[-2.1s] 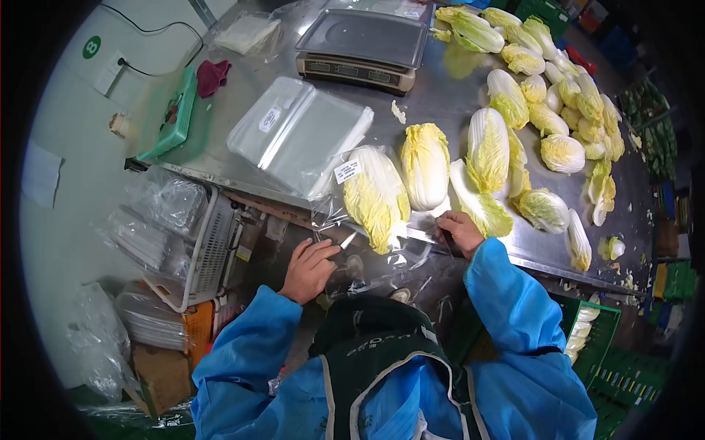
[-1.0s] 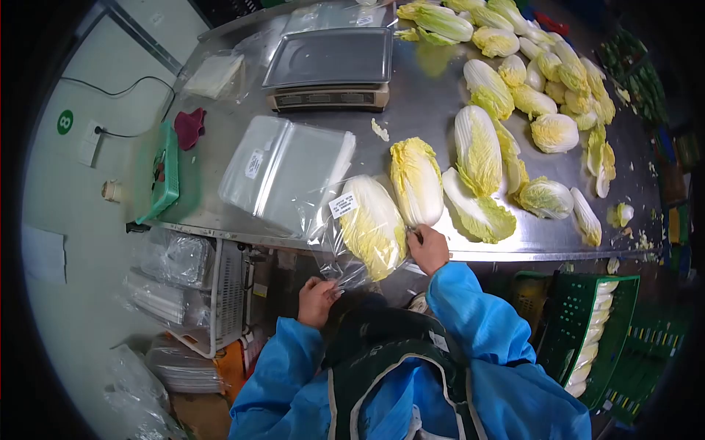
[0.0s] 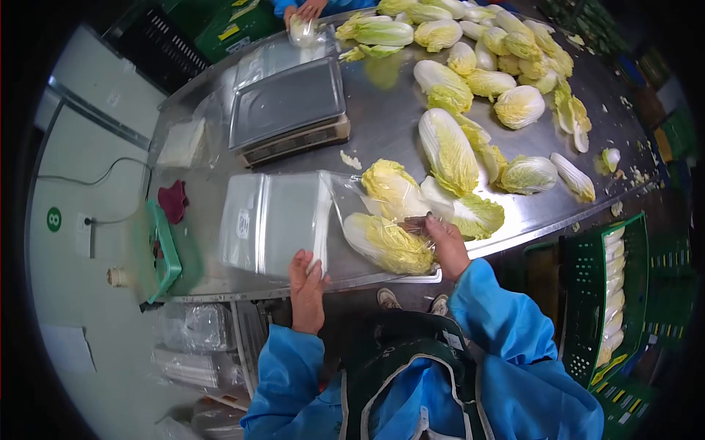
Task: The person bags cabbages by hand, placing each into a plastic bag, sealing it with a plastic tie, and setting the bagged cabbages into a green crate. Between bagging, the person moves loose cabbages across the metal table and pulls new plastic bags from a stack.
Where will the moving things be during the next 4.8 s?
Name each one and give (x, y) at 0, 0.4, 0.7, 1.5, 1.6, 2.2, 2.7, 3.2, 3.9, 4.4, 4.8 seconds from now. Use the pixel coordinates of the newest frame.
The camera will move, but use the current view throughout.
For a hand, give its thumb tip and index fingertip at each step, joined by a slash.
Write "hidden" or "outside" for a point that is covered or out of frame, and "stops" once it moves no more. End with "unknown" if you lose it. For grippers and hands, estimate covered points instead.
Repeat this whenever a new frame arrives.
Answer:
napa cabbage in labeled clear bag: (388, 242) (417, 245) (429, 217) (486, 233) (486, 237) (478, 256) (460, 301) (566, 295) (591, 334) (594, 336) hidden
left hand: (316, 270)/(313, 254) (360, 240)/(373, 232) (376, 237)/(385, 224) (414, 251)/(400, 218) (440, 253)/(424, 212) (442, 197)/(472, 206) (442, 249)/(470, 244) (580, 256)/(575, 250) (605, 325)/(597, 317) (605, 330)/(604, 314) (693, 208)/(686, 203)
right hand: (429, 216)/(410, 223) (492, 214)/(463, 213) (472, 238)/(444, 222) (543, 227)/(521, 230) (543, 230)/(521, 233) (544, 246)/(518, 248) (491, 290)/(472, 279) (584, 294)/(574, 279) (595, 341)/(590, 334) (607, 334)/(608, 331) (630, 242)/(627, 238)

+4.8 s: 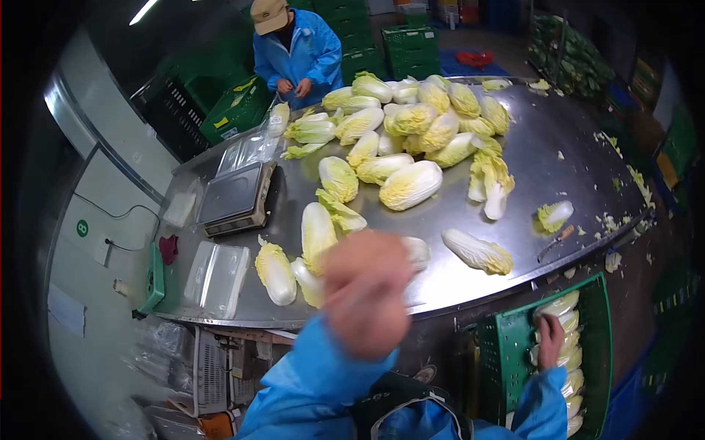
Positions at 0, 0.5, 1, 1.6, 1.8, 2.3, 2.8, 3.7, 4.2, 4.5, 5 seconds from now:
large pale green napa cabbage: (410, 119) (410, 119) (410, 119) (436, 109) (413, 154) (402, 209) (413, 212) stops
plump yellow-white napa cabbage: hidden hidden hidden hidden (437, 131) (437, 131) (434, 143) (463, 181) (467, 181) (461, 184) (458, 181)
left hand: (387, 286)/(402, 276) (128, 220)/(117, 230) (247, 99)/(231, 108) (363, 65)/(361, 63) (368, 120)/(367, 116) (297, 223)/(297, 222) (300, 220)/(300, 222) (290, 234)/(291, 234) (268, 271)/(268, 270) (241, 263)/(242, 263) (244, 258)/(246, 258)
right hand: (542, 321)/(540, 317) (372, 242)/(375, 240) (404, 139)/(415, 106) (453, 108)/(454, 110) (436, 150)/(434, 151) (418, 196)/(415, 193) (423, 115)/(446, 103) (474, 165)/(485, 166) (470, 167)/(486, 171) (471, 166)/(477, 168) (347, 155)/(364, 135)

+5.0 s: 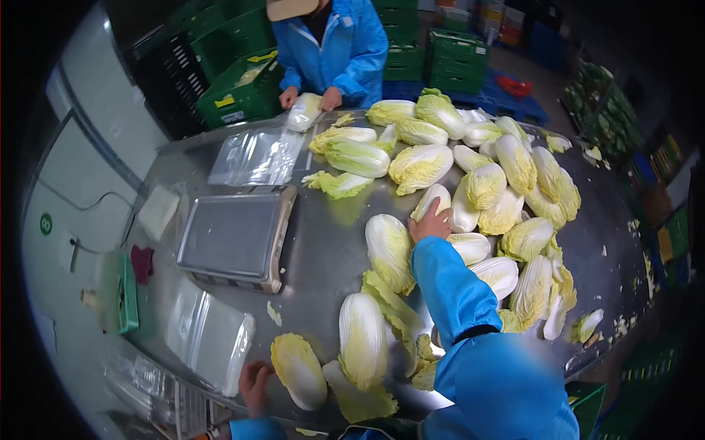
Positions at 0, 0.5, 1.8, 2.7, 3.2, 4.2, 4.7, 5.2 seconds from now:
small yellow-tipped napa cabbage: (431, 205) (374, 231) (230, 360) (221, 353) (216, 342) (232, 336) stops
long slender napa cabbage: (344, 137) (344, 137) (344, 137) (344, 137) (344, 137) (344, 137) (360, 134) (379, 129)
clear plastic bag with label: (211, 339) (211, 339) (201, 339) (178, 341) (202, 333) (230, 333) stops
left hand: (264, 369)/(265, 366) (247, 339)/(242, 335) (192, 358)/(195, 360) (190, 356)/(190, 354) (177, 374)/(164, 366) (245, 395)/(254, 398) unknown
right hand: (410, 219)/(440, 197) (396, 235)/(389, 217) (231, 364)/(231, 342) (222, 347)/(221, 335) (227, 340)/(227, 328) (309, 184)/(330, 163) unknown

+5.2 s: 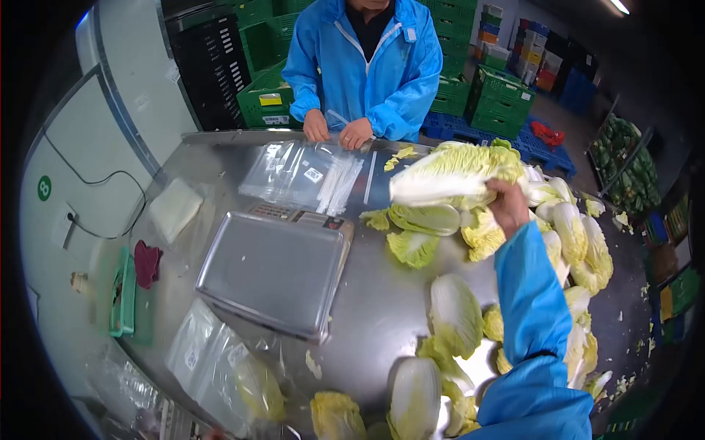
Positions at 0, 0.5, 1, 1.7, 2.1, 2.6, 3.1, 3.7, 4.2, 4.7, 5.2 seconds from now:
small yellow-tipped napa cabbage: (260, 390) (260, 390) (260, 390) (260, 390) (260, 390) (228, 402) outside outside outside (306, 439) outside
long slender napa cabbage: (454, 176) outside outside (231, 402) (241, 412) (193, 404) outside outside outside stops
clear plastic bag with label: (264, 385) (251, 419) (252, 420) (229, 420) (251, 411) (201, 430) outside outside outside outside outside
left hand: outside/(232, 432) outside/(330, 422) outside/(248, 437) outside outside (166, 434)/outside outside outside outside outside outside
right hand: (489, 182)/(485, 173) outside/(423, 408) outside (255, 435)/(245, 403) (296, 436)/(296, 415) (235, 419)/(242, 418) outside outside outside outside outside

